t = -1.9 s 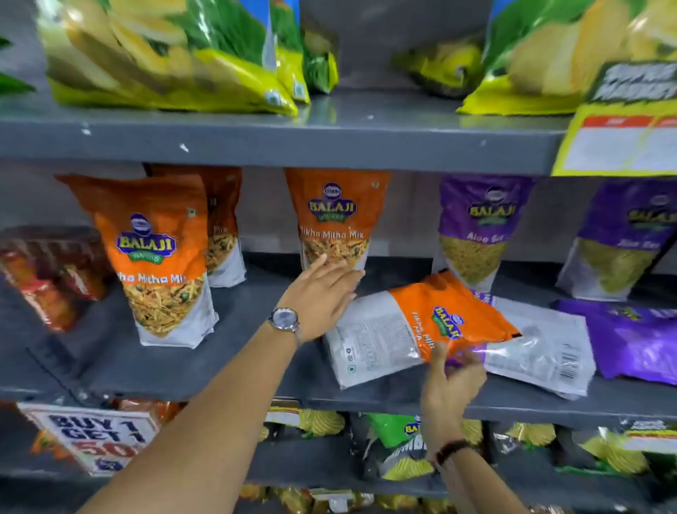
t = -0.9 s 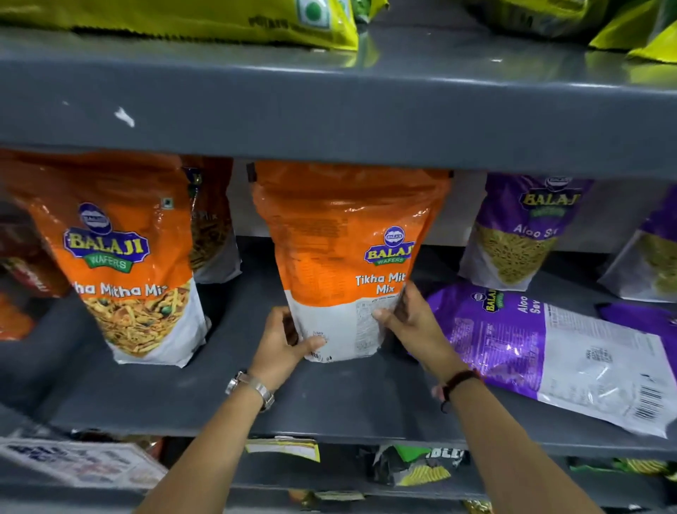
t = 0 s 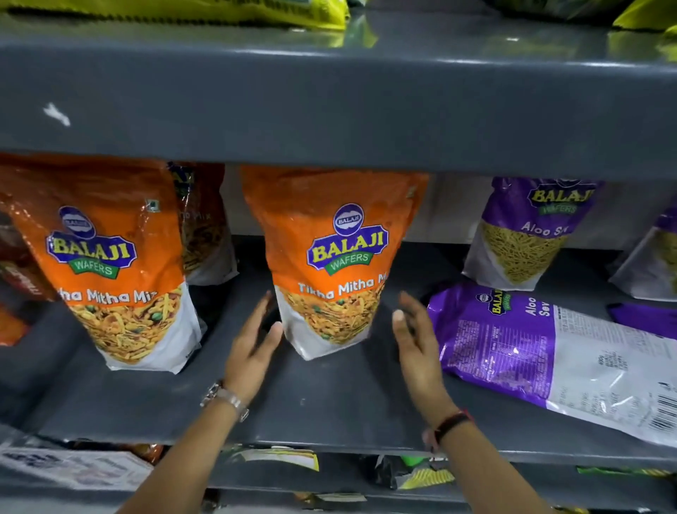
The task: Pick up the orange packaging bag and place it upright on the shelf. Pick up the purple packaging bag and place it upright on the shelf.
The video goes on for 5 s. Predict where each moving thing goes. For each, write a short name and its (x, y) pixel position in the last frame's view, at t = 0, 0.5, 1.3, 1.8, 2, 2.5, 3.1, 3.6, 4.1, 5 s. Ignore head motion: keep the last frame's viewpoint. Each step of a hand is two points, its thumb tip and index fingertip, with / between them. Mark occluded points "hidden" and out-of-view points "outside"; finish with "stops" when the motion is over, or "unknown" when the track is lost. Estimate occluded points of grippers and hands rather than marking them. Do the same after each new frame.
orange Balaji Tikha Mitha Mix bag: (333, 258) (340, 256) (359, 261) stops
purple Balaji Aloo Sev bag: (555, 358) (555, 358) (511, 354) (521, 272) (506, 267) (538, 284) (538, 273) (575, 276) stops
purple Balaji Aloo Sev bag: (647, 318) (647, 318) (647, 318) (647, 318) (647, 318) (647, 318) (647, 318) (647, 318) (626, 359) (593, 287)
left hand: (288, 326)/(278, 289) (316, 326)/(287, 278) (505, 369)/(503, 377) (506, 255)/(528, 251) (520, 319)/(503, 287) (537, 329)/(490, 303) (539, 355)/(490, 307) (611, 355)/(541, 316) outside outside
right hand: (389, 309)/(395, 291) (349, 327)/(375, 287) (615, 343)/(577, 323) (574, 346)/(568, 299) (560, 337)/(548, 290) (629, 307)/(572, 292) (559, 353)/(553, 325) (651, 337)/(653, 292) outside outside

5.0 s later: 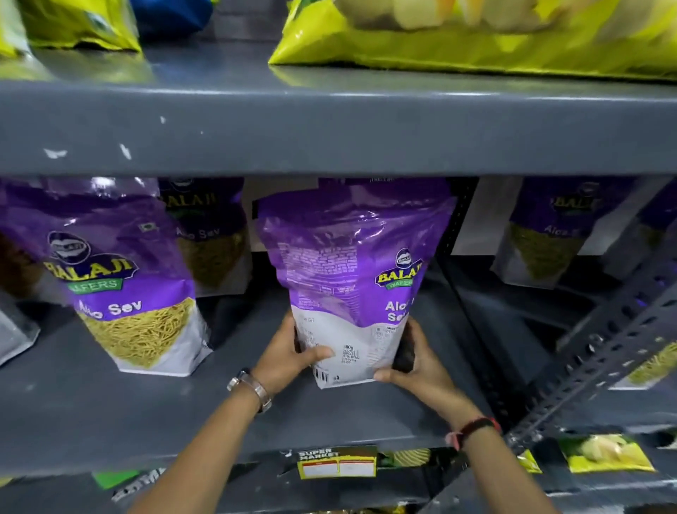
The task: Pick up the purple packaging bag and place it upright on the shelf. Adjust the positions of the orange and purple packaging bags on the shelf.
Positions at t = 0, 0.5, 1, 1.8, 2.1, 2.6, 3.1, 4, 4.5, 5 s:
purple Balaji Aloo Sev bag: (111, 278) (111, 278) (111, 278) (111, 278) (111, 278) (111, 278) (111, 278) (177, 300) (190, 301) (166, 312)
purple Balaji Aloo Sev bag: (352, 286) (367, 288) (347, 283) (365, 274) (384, 291) (392, 295) (415, 308) stops
left hand: (341, 354)/(319, 308) (313, 336)/(304, 317) (333, 343)/(312, 307) (333, 372)/(315, 346) (349, 397)/(328, 366) (354, 403)/(331, 364) (130, 376)/(92, 350) (125, 408)/(143, 358) (153, 406)/(142, 370) outside
right hand: (368, 377)/(388, 320) (409, 326)/(395, 314) (403, 312)/(404, 289) (384, 369)/(392, 324) (404, 395)/(414, 348) (406, 402)/(420, 352) (249, 376)/(257, 346) (191, 410)/(220, 354) (199, 404)/(221, 362) (58, 417)/(109, 364)

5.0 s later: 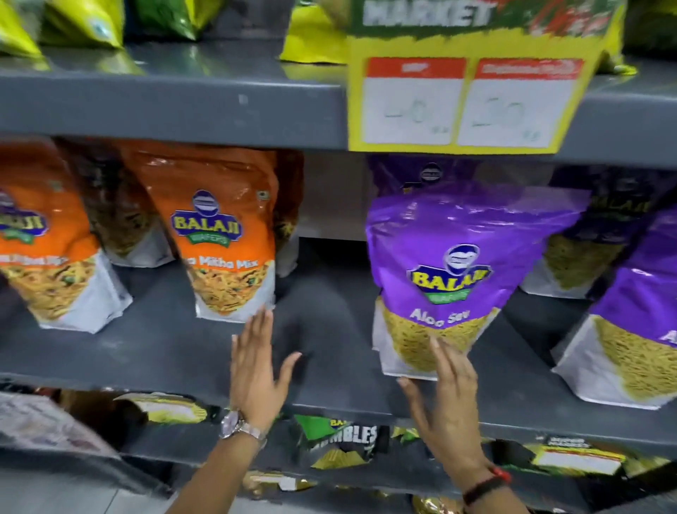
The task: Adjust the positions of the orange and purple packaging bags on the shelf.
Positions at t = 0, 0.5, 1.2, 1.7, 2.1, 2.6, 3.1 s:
orange Balaji Tikha Mitha Mix bag: (215, 233) (226, 245) (241, 262) (246, 268) (244, 268) (236, 264) (236, 264)
orange Balaji Tikha Mitha Mix bag: (48, 242) (48, 242) (48, 242) (48, 242) (48, 242) (48, 242) (72, 244)
left hand: (299, 345)/(272, 306) (200, 317)/(189, 271) (199, 343)/(193, 313) (201, 351)/(193, 319) (200, 350)/(192, 313) (28, 318)/(15, 292) (64, 326)/(44, 281)
right hand: (407, 369)/(430, 330) (222, 318)/(272, 273) (241, 350)/(269, 312) (241, 361)/(267, 325) (237, 365)/(268, 319) (105, 343)/(124, 303) (67, 333)/(111, 290)

